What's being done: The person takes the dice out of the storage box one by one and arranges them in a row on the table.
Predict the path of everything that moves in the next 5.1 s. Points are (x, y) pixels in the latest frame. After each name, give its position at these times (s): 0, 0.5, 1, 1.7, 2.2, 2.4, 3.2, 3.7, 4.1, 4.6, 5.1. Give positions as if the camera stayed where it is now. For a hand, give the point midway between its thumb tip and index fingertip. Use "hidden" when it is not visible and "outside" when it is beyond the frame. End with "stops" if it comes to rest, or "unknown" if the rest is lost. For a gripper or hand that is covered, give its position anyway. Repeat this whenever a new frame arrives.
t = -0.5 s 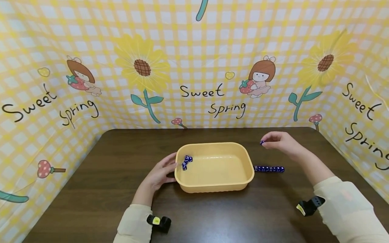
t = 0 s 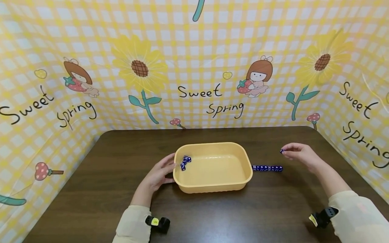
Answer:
blue die: (282, 151) (285, 161) (285, 166) (284, 168) stops
right hand: (274, 151) (277, 161) (277, 164) (275, 167) (274, 166) (275, 162) (261, 135) (232, 127) (214, 131) (192, 142) (182, 156)

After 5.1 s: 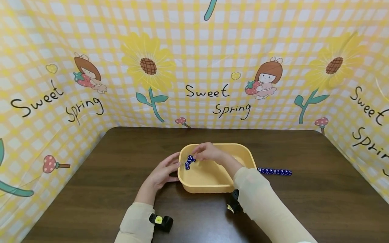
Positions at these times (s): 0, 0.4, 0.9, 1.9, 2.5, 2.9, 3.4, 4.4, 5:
blue die: (193, 160) (193, 160) (194, 159) (195, 164) (195, 163) (200, 157) (216, 145) (269, 142) (290, 157)
right hand: (188, 155) (187, 157) (188, 158) (189, 164) (188, 162) (193, 156) (210, 146) (262, 141) (281, 155)

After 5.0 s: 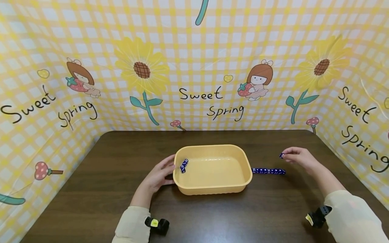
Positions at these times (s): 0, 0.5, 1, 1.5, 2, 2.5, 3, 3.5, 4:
blue die: (283, 156) (287, 164) (288, 168) (287, 171) stops
right hand: (274, 155) (279, 163) (281, 167) (278, 169) (278, 170) (278, 166) (274, 146) (255, 132) (231, 129)

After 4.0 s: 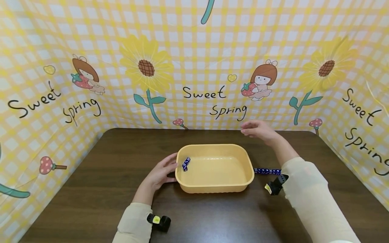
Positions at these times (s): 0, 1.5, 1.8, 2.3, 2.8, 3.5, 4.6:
blue die: (188, 159) (188, 159) (188, 159) (188, 159) (189, 161) (192, 163) (198, 156)
right hand: (234, 129) (183, 153) (182, 156) (182, 158) (182, 161) (186, 163) (192, 156)

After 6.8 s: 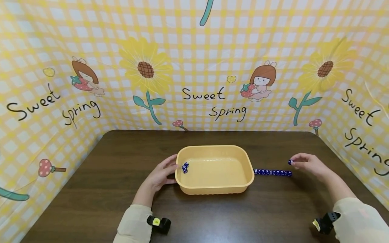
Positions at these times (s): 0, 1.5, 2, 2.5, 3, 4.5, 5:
blue die: (290, 162) (294, 173) stops
right hand: (283, 161) (284, 171) (287, 163) (277, 146) (255, 136) (186, 154) (178, 163)

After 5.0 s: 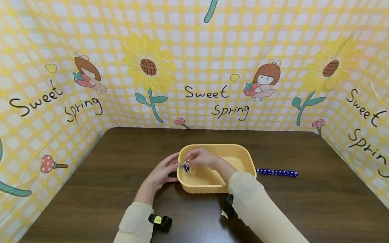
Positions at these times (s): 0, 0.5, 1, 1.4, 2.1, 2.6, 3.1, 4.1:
blue die: (187, 169) (187, 169) (187, 168) (188, 170) (190, 162) (201, 150) (227, 139) (282, 146)
right hand: (180, 162) (180, 167) (180, 169) (181, 170) (182, 163) (194, 150) (220, 139) (274, 145)

